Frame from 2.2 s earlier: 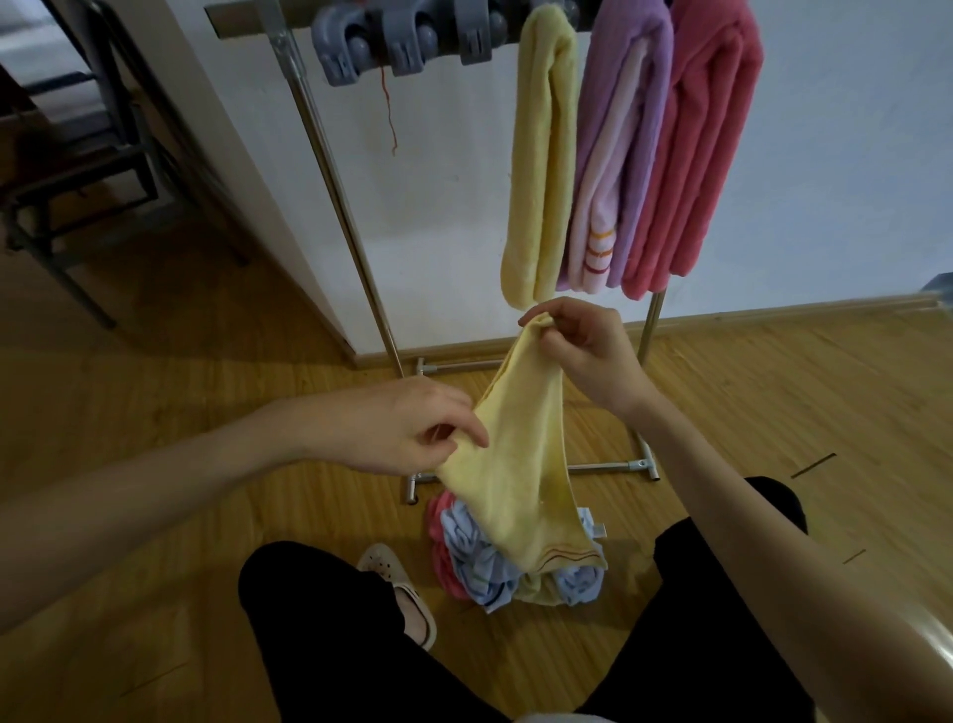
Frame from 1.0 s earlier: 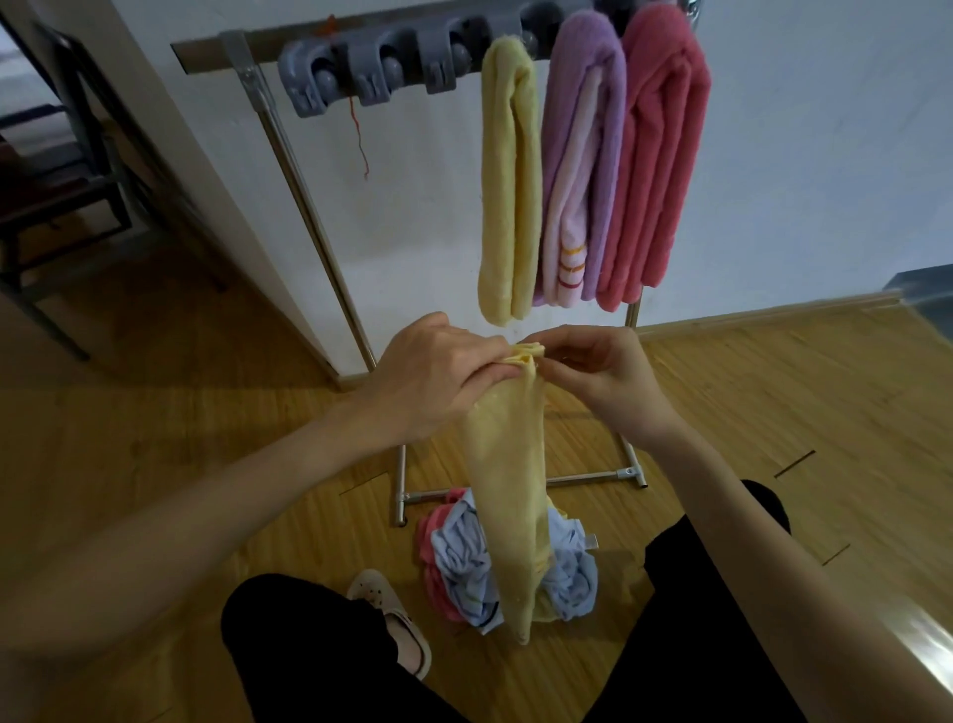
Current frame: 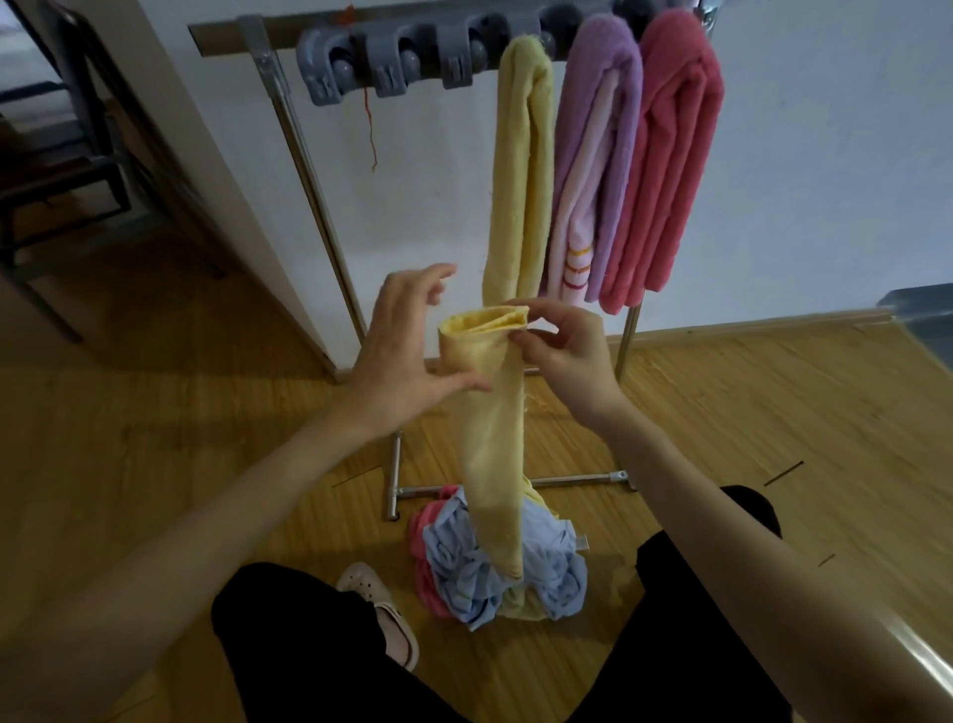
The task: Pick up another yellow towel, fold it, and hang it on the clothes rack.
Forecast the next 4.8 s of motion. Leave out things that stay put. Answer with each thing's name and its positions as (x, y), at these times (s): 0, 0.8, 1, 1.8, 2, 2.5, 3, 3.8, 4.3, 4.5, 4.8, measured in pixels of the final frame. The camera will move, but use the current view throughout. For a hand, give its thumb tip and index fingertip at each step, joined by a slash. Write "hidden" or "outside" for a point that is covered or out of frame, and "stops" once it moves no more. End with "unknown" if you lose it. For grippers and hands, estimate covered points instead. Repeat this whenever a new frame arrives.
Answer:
yellow towel with orange and red stripes: (490, 432) (511, 439) (485, 454) (468, 477) (490, 461) (496, 405) (505, 249) (544, 4) (535, 30) (532, 67) (526, 84)
left hand: (491, 378)/(461, 280) (485, 467)/(486, 468) (479, 423)/(475, 431) (500, 429)/(495, 435) (485, 445)/(460, 449) (456, 387)/(480, 368) (437, 281)/(475, 252) (448, 43)/(478, 22) (475, 90)/(502, 27) (476, 125)/(513, 48) (499, 164)/(510, 88)
right hand: (515, 333)/(501, 307) (597, 352)/(600, 337) (580, 431)/(599, 418) (497, 447)/(492, 445) (524, 422)/(537, 438) (571, 399)/(557, 391) (595, 236)/(543, 248) (589, 20)/(583, 13) (565, 60)/(565, 20) (566, 100)/(552, 65) (564, 139)/(550, 106)

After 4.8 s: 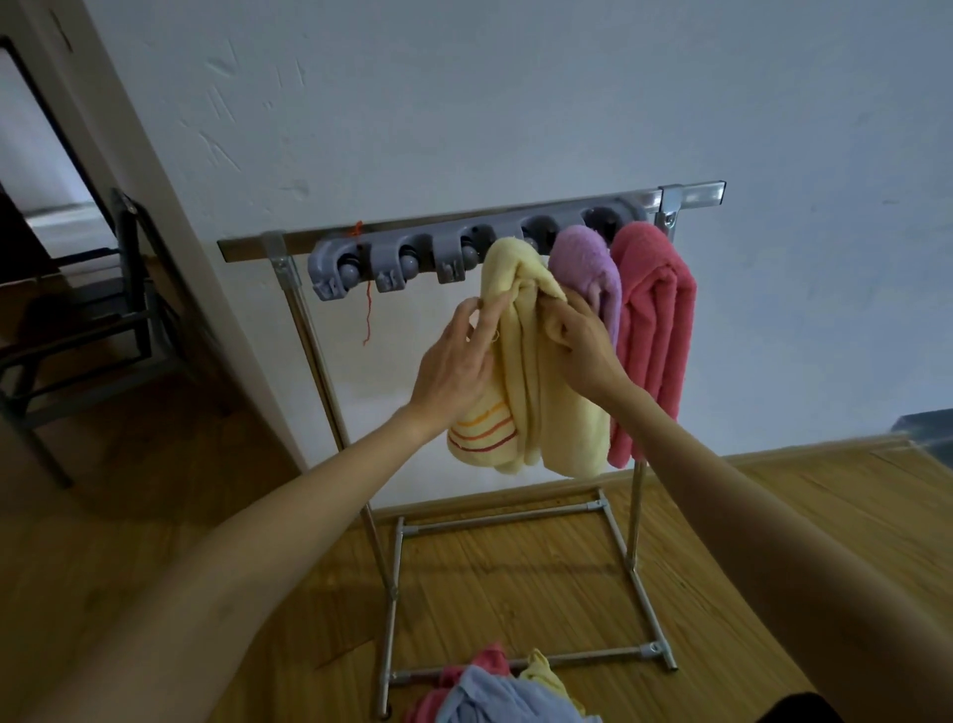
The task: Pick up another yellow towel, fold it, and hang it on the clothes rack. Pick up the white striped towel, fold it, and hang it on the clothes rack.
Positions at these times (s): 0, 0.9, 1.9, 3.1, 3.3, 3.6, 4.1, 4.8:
yellow towel with orange and red stripes: (514, 276) (548, 330) (529, 361) (488, 373) (485, 433) stops
white towel with black, blue and green stripes: (509, 702) (509, 702) (509, 702) (509, 702) (509, 702) (509, 702) (473, 656) (464, 659)
left hand: (492, 350)/(498, 290) (499, 408)/(489, 398) (460, 365)/(455, 373) (501, 490)/(486, 454) (472, 598)/(460, 554) outside outside outside
right hand: (552, 327)/(537, 299) (587, 365)/(587, 357) (525, 400)/(533, 403) (554, 475)/(550, 464) (553, 575)/(556, 542) outside/(560, 693) outside outside

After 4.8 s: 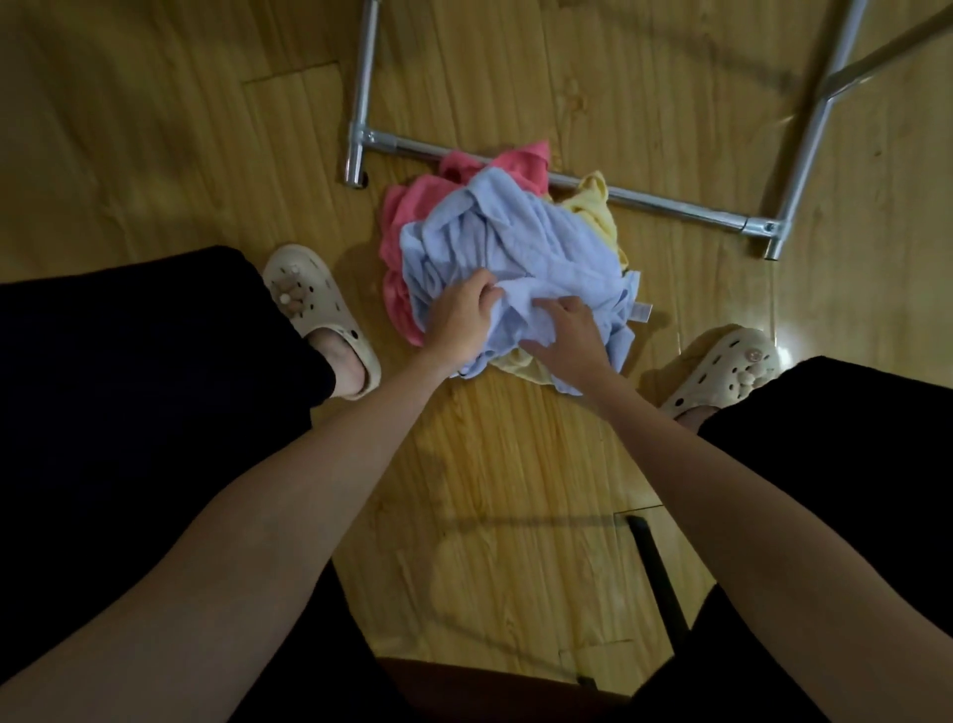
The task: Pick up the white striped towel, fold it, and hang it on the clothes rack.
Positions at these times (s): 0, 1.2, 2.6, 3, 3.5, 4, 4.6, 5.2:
white towel with black, blue and green stripes: (518, 283) outside hidden hidden hidden hidden hidden hidden
right hand: (521, 338)/(538, 314) (596, 703)/(635, 621) unknown

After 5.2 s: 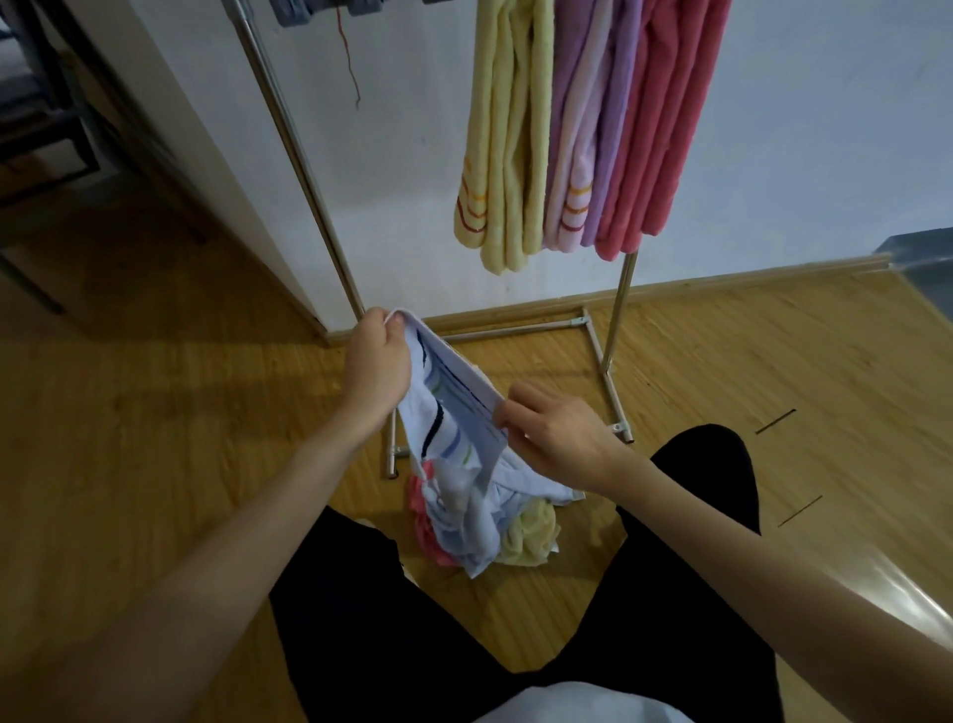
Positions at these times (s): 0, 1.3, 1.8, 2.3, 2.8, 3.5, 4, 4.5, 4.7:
white towel with black, blue and green stripes: (454, 425) (472, 411) (478, 367) (493, 365) (507, 384) (526, 385) (513, 387) (513, 368) (509, 363)
left hand: (393, 307)/(405, 321) (390, 279)/(401, 298) (366, 189)/(358, 237) (385, 201)/(402, 214) (455, 321)/(503, 317) (481, 300)/(491, 302) (529, 239)/(509, 245) (525, 206)/(502, 220) (526, 198)/(495, 212)
right hand: (509, 419)/(505, 422) (524, 321)/(534, 340) (553, 200)/(560, 203) (566, 191)/(562, 197) (526, 208)/(528, 215) (539, 218)/(541, 219) (540, 223)/(534, 211) (550, 207)/(519, 193) (531, 223)/(517, 192)

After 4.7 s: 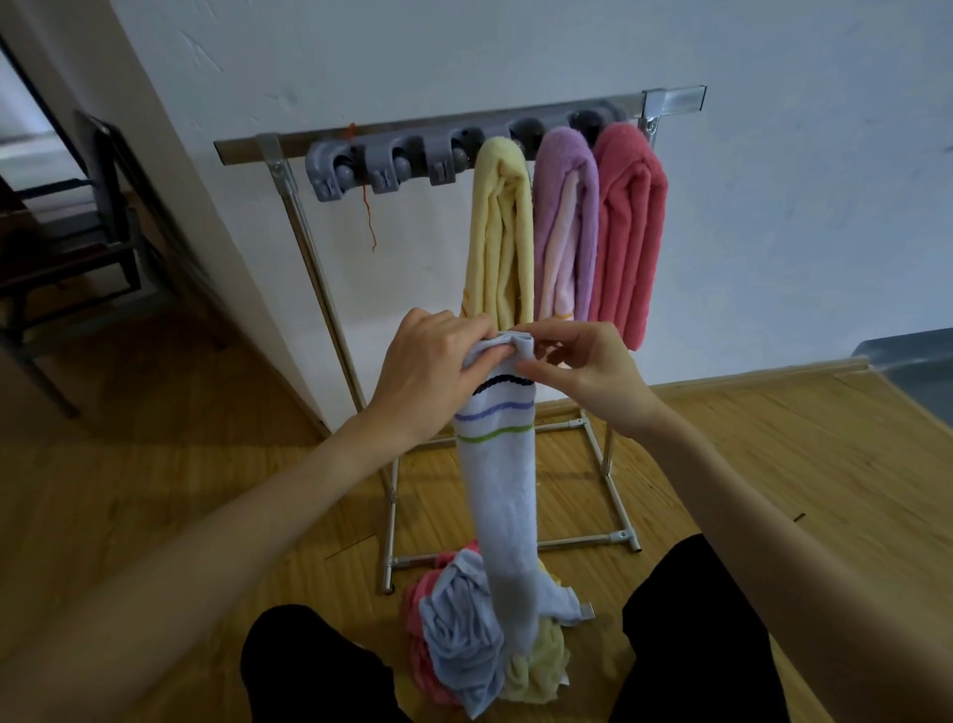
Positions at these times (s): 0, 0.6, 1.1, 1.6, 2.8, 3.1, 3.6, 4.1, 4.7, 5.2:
white towel with black, blue and green stripes: (502, 480) (471, 482) (493, 492) (474, 497) (486, 482) (461, 423) (427, 222) (411, 99) (434, 177) (428, 241)
left hand: (512, 340)/(487, 349) (468, 484)/(466, 454) (490, 497)/(476, 514) (509, 460)/(475, 468) (451, 448)/(468, 427) (435, 400)/(445, 413) (392, 263)/(417, 235) (367, 151)/(382, 117) (408, 225)/(430, 168) (425, 252)/(435, 200)
right hand: (517, 358)/(505, 333) (493, 322)/(480, 317) (616, 377)/(606, 378) (550, 537)/(552, 510) (570, 465)/(534, 442) (544, 403)/(503, 424) (493, 257)/(478, 251) (468, 171)/(457, 126) (467, 236)/(462, 178) (472, 246)/(464, 212)

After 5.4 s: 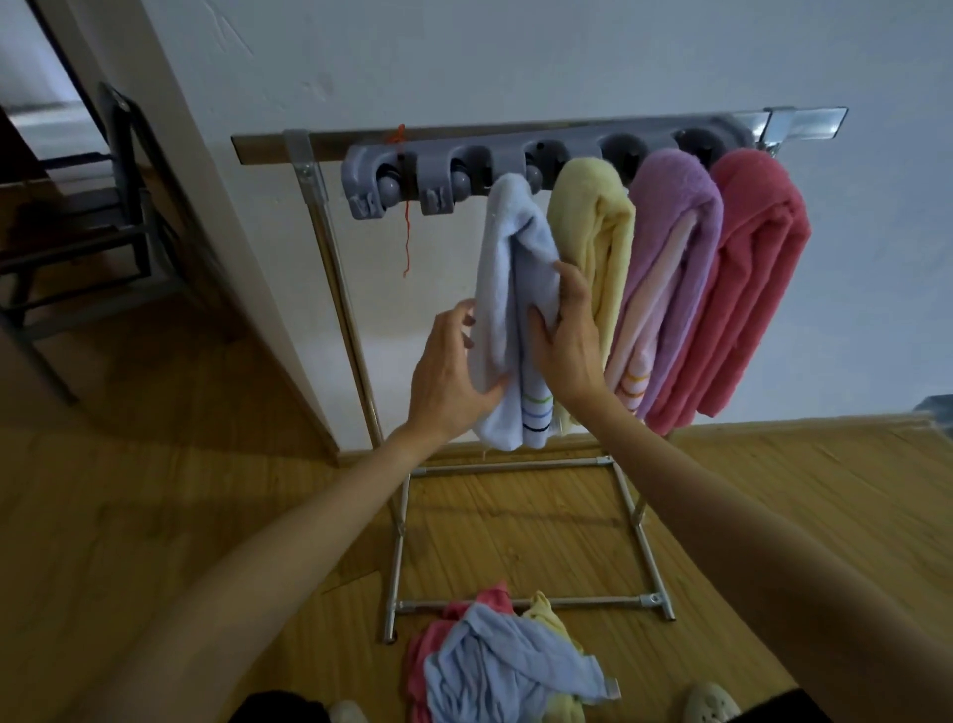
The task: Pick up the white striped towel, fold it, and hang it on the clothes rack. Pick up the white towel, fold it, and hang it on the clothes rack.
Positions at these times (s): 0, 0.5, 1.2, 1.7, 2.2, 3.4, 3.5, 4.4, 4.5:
white towel with black, blue and green stripes: (512, 313) (496, 301) (493, 370) (502, 443) stops
plain white towel with a label: (499, 663) (499, 663) (499, 663) (499, 663) (476, 629) (523, 683) (530, 706) outside outside
left hand: (514, 371)/(471, 308) (457, 392)/(443, 396) (465, 486)/(463, 471) (460, 676)/(458, 663) (518, 661)/(515, 633) (479, 604)/(486, 603) (491, 605)/(499, 601) (485, 620)/(485, 629) (475, 629)/(473, 634)
right hand: (535, 301)/(558, 264) (521, 359)/(533, 369) (513, 429)/(523, 428) (557, 661)/(550, 633) (559, 678)/(550, 643) (548, 589)/(551, 603) (551, 566)/(551, 580) (542, 519)/(536, 529) (553, 510)/(550, 524)

